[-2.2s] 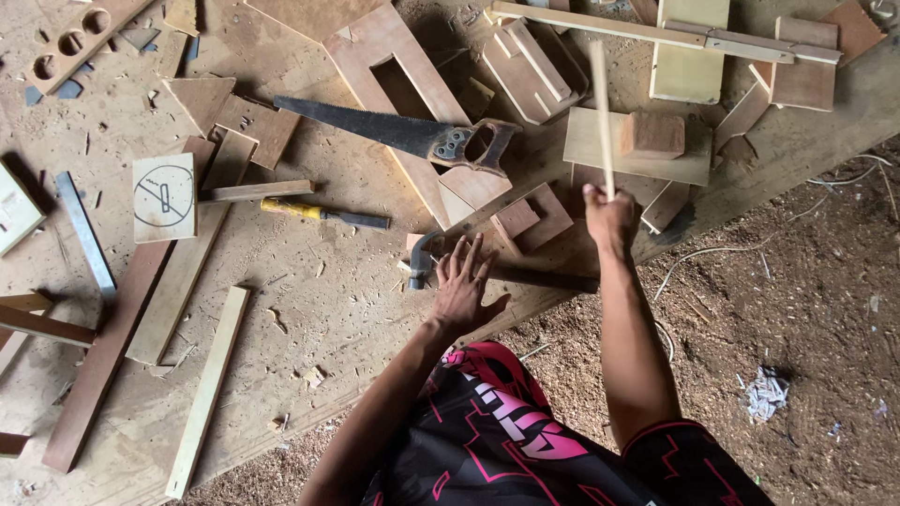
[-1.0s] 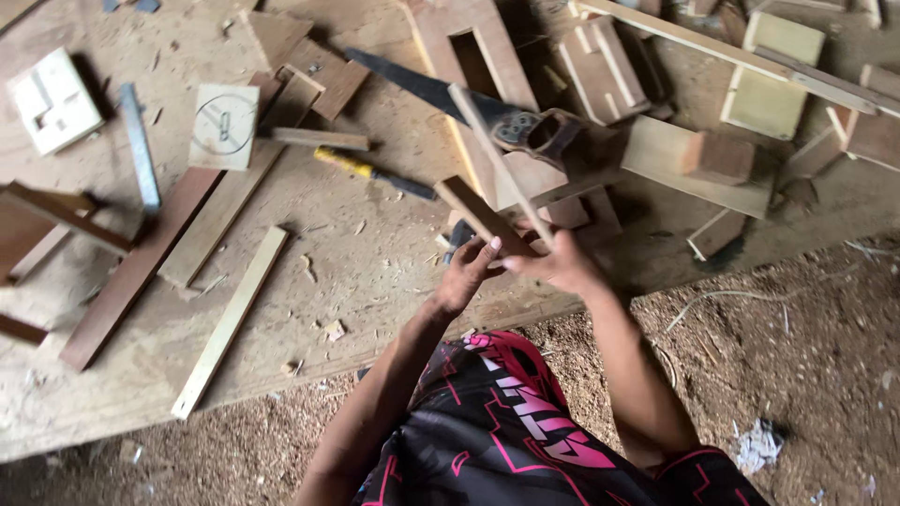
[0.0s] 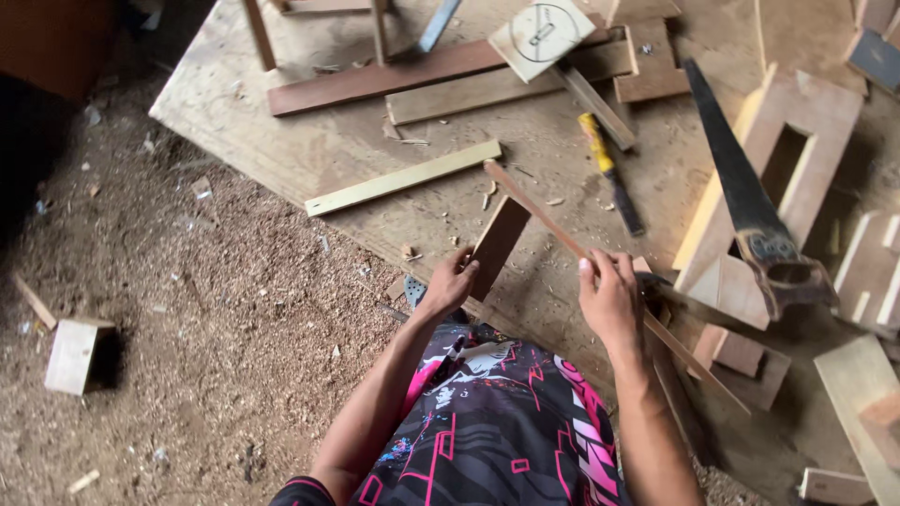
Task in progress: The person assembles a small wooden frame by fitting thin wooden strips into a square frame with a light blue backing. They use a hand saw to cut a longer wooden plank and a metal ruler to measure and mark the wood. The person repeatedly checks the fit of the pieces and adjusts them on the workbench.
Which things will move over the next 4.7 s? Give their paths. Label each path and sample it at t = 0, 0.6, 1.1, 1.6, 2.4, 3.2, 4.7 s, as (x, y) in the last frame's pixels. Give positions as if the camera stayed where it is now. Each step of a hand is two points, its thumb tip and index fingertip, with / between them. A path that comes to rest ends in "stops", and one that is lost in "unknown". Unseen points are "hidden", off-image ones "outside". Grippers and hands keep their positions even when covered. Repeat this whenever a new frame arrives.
long thin wooden strip: (612, 284) (617, 263) (620, 270) (622, 268) (631, 274) stops
short reddish plywood piece with blue back: (496, 246) (370, 174) (341, 151) (314, 153) (323, 167) (514, 164) (434, 102)
wooden frame with light blue backing: (321, 17) (321, 17) (321, 17) (321, 17) (321, 17) outside (474, 177)
left hand: (476, 262)/(474, 247) (386, 199)/(394, 182) (378, 187)/(389, 168) (377, 191)/(390, 171) (412, 221)/(427, 205) (342, 50)/(345, 51) (406, 221)/(421, 182)
right hand: (585, 263)/(592, 249) (586, 249)/(587, 229) (585, 253)/(586, 236) (577, 244)/(585, 223) (467, 220)/(463, 204) (576, 221)/(596, 219) (491, 258)/(488, 255)

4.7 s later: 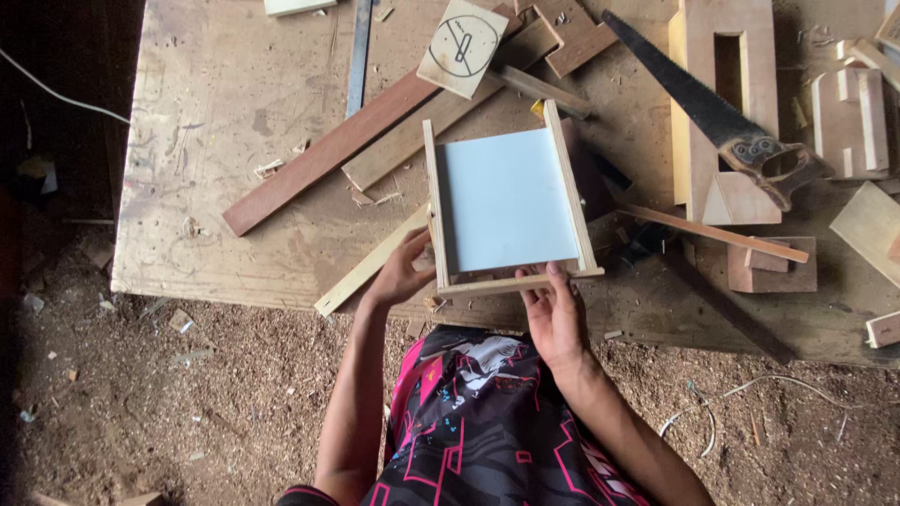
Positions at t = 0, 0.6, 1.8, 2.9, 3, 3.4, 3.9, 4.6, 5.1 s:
long thin wooden strip: (675, 222) (675, 222) (743, 59) (694, 65) (694, 56) (677, 98) stops
short reddish plywood piece with blue back: (591, 176) (591, 176) (666, 59) (639, 70) stops
wooden frame with light blue backing: (508, 201) (543, 223) (647, 233) (496, 211) (502, 216) (539, 223) (545, 220) (541, 220) (556, 216)
pale yellow wooden slat: (382, 256) (322, 205) (348, 187) stops
yellow-handled chisel: (541, 110) (541, 110) (609, 106) (609, 99) stops
left hand: (445, 268)/(439, 225) (330, 207)/(315, 192) (619, 97)/(622, 70) (425, 200)/(427, 214) (430, 202)/(433, 216) (472, 219)/(470, 233) (474, 222)/(454, 201) (473, 228)/(457, 205) (481, 314)/(470, 289)
right hand: (555, 267)/(545, 266) (634, 239)/(624, 230) (753, 262)/(727, 262) (596, 159)/(586, 153) (614, 164)/(611, 163) (612, 205)/(613, 194) (585, 218)/(587, 217) (592, 227)/(591, 211) (607, 212)/(601, 213)

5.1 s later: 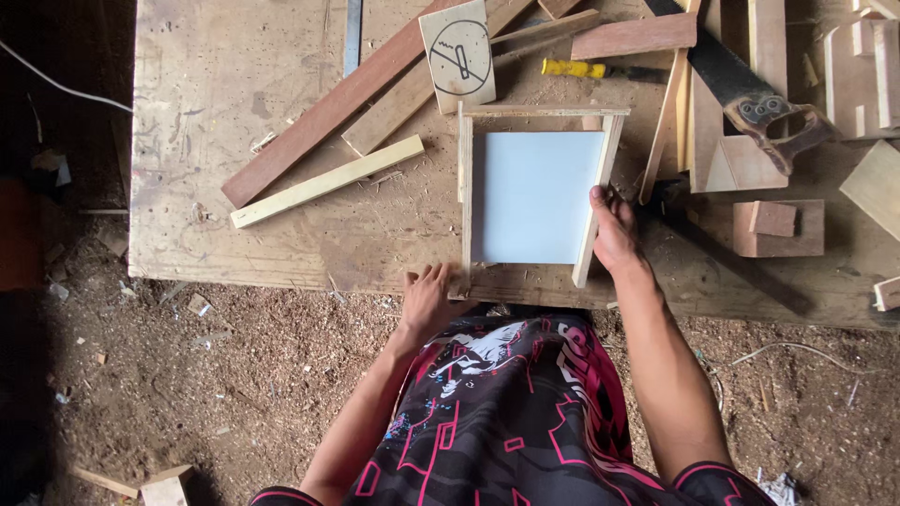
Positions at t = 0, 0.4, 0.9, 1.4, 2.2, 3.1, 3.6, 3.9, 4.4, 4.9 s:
wooden frame with light blue backing: (536, 197) (537, 185) (559, 189) (554, 185) (555, 176) (571, 178) (564, 164) (552, 168) stops
left hand: (469, 298)/(459, 273) (437, 245)/(412, 222) (492, 191)/(442, 164) (477, 189)/(445, 161) (481, 187)/(459, 163) (480, 187)/(449, 161) (479, 210)/(468, 199) (473, 212)/(467, 207) (470, 212)/(462, 206) (473, 208)/(468, 197)
right hand: (598, 190)/(593, 191) (595, 185)/(602, 198) (624, 188)/(605, 183) (627, 185)/(610, 176) (650, 86)/(612, 96) (672, 144)/(646, 132) (540, 255)/(543, 248) (503, 262)/(496, 257) (504, 258)/(507, 268) (528, 265)/(534, 260)

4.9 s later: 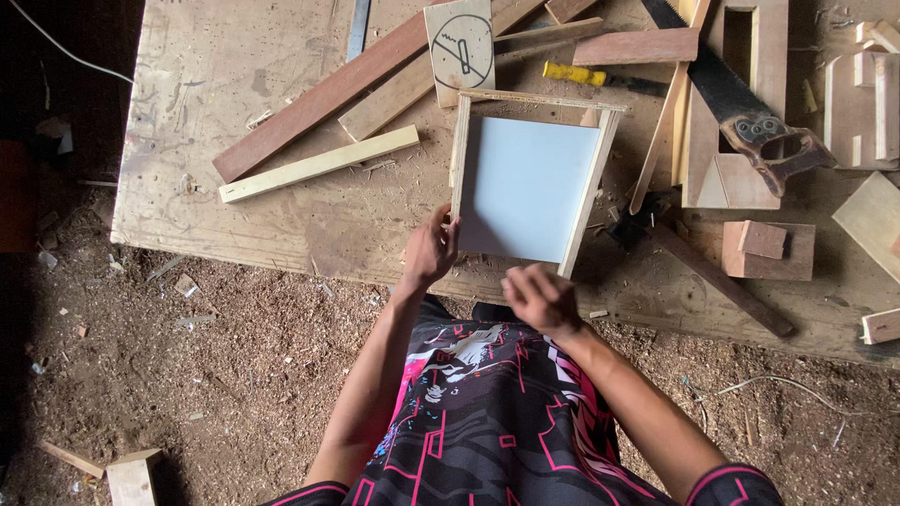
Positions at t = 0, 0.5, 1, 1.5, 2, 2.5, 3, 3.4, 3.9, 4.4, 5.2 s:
long thin wooden strip: (675, 86) (675, 86) (675, 86) (675, 86) (683, 78) (759, 54) (471, 102) (510, 100) (518, 106) (519, 102) (518, 83)
wooden frame with light blue backing: (530, 187) (535, 188) (527, 191) (531, 189) (553, 194) stops
left hand: (458, 218)/(454, 206) (461, 218)/(457, 209) (458, 222)/(459, 206) (460, 222)/(452, 212) (452, 216)/(445, 214) (444, 216)/(442, 209) (427, 200)/(437, 195) (439, 123)/(447, 125) (463, 104)/(471, 110) (466, 99)/(476, 106) (409, 136)/(410, 135)
right hand: (509, 278)/(515, 273) (545, 200)/(576, 159) (498, 188)/(506, 149) (502, 256)/(503, 231) (647, 190)/(674, 178) (708, 133)/(693, 123) (639, 183)/(645, 188) (661, 133)/(682, 133) (660, 140)/(691, 116) (663, 131)/(687, 118) (682, 140)/(690, 133)

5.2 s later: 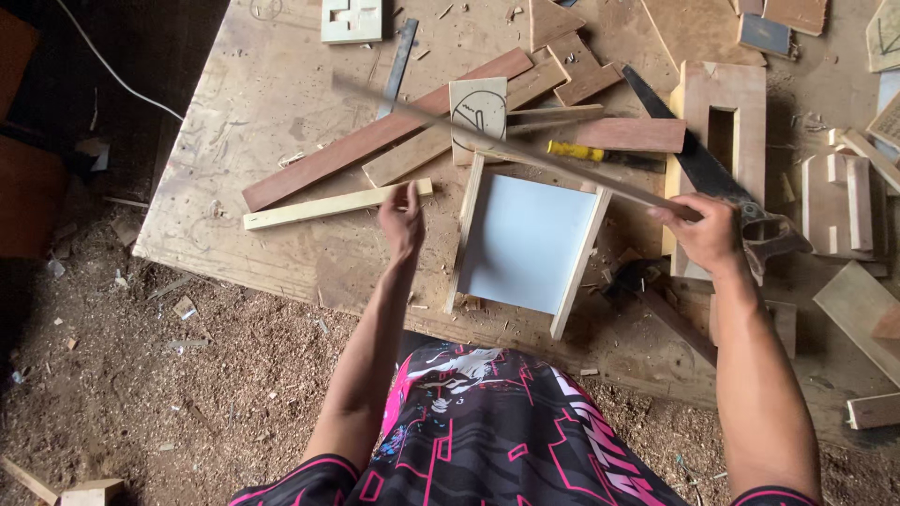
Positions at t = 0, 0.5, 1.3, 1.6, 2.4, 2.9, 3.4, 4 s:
long thin wooden strip: (517, 152) (681, 93) (713, 108) (702, 116) (569, 105) (511, 93) (514, 96) (519, 98)
pale yellow wooden slat: (337, 204) (348, 211) (473, 199) (510, 170) (508, 173) (507, 169) (509, 176) (508, 185)
left hand: (415, 184)/(417, 184) (384, 211)/(382, 188) (498, 228)/(528, 206) (534, 198)/(557, 173) (534, 195)/(556, 183) (516, 195)/(524, 152) (514, 200)/(521, 164) (509, 201)/(513, 169)
right hand: (655, 215)/(663, 210) (722, 203)/(708, 219) (745, 232)/(720, 253) (743, 242)/(717, 262) (629, 220)/(654, 186) (608, 207)/(617, 182) (604, 212)/(612, 185) (591, 210)/(598, 187)

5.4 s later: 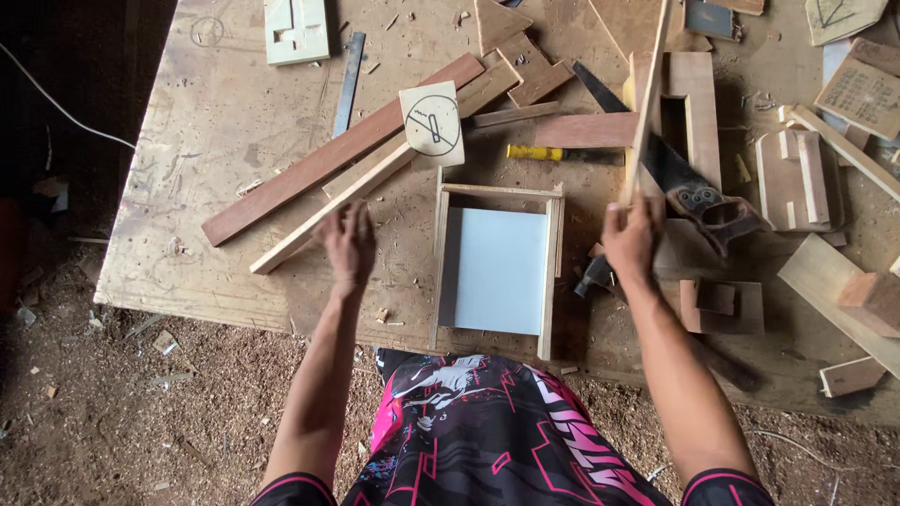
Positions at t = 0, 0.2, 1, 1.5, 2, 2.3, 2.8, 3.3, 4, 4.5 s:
long thin wooden strip: (650, 91) (663, 111) (663, 118) stops
wooden frame with light blue backing: (498, 268) (498, 267) (452, 240) (474, 237) (477, 246) (442, 257) (388, 244) (449, 249) (474, 281) (462, 269)
left hand: (369, 210)/(362, 198) (458, 232)/(439, 242) (376, 220)/(372, 174) (388, 192)/(404, 179) (402, 186)/(399, 165) (386, 164)/(402, 162) (365, 182)/(365, 169) (298, 209)/(329, 202) (367, 130)/(345, 129) (346, 115)/(340, 117)
right hand: (613, 209)/(626, 203) (569, 217)/(589, 210) (542, 222)/(555, 194) (558, 220)/(570, 223) (534, 238)/(549, 238) (498, 256)/(508, 246) (487, 282)/(495, 246) (530, 275)/(529, 268) (547, 302)/(550, 259) (537, 296)/(544, 247)

